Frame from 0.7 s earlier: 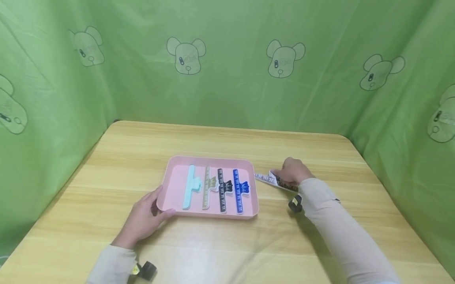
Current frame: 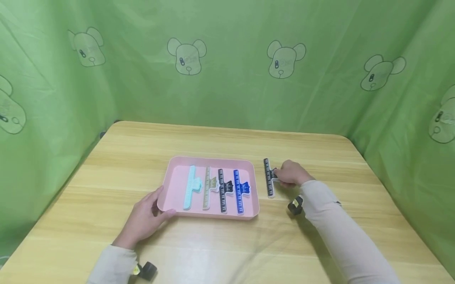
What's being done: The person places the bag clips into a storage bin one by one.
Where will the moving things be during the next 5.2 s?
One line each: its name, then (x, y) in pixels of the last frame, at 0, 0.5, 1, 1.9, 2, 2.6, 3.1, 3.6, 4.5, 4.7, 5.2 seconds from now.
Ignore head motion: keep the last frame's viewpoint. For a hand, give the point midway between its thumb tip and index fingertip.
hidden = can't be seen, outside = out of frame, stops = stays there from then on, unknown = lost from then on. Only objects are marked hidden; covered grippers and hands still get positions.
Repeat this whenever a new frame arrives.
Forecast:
black and white bag clip: (269, 177) (271, 176) (271, 176) (267, 172) (267, 172) (263, 168) (262, 165) (258, 165) (244, 165) (241, 166) (233, 168)
right hand: (288, 176) (286, 174) (285, 173) (282, 169) (281, 169) (278, 165) (278, 163) (273, 162) (259, 162) (256, 163) (249, 164)

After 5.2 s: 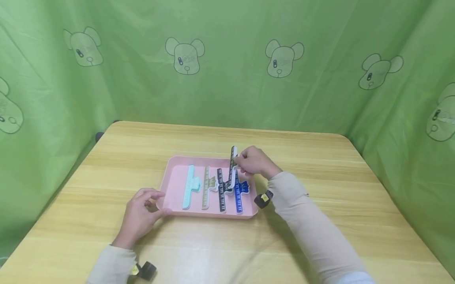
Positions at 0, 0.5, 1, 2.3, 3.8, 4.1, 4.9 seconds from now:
black and white bag clip: (232, 167) (228, 168) (222, 169) (211, 172) (200, 176) (198, 178) (189, 181)
right hand: (248, 163) (243, 164) (238, 166) (226, 169) (215, 174) (212, 176) (204, 179)

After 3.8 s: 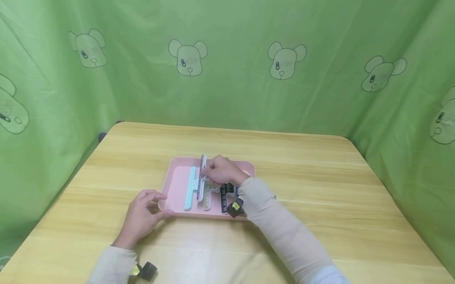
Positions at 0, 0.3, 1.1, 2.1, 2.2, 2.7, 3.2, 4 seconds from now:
black and white bag clip: (202, 177) (200, 178) (191, 182) (187, 185) (186, 185) (181, 187) stops
right hand: (216, 175) (214, 177) (205, 179) (204, 180) (204, 180) (201, 182) (199, 182) unknown

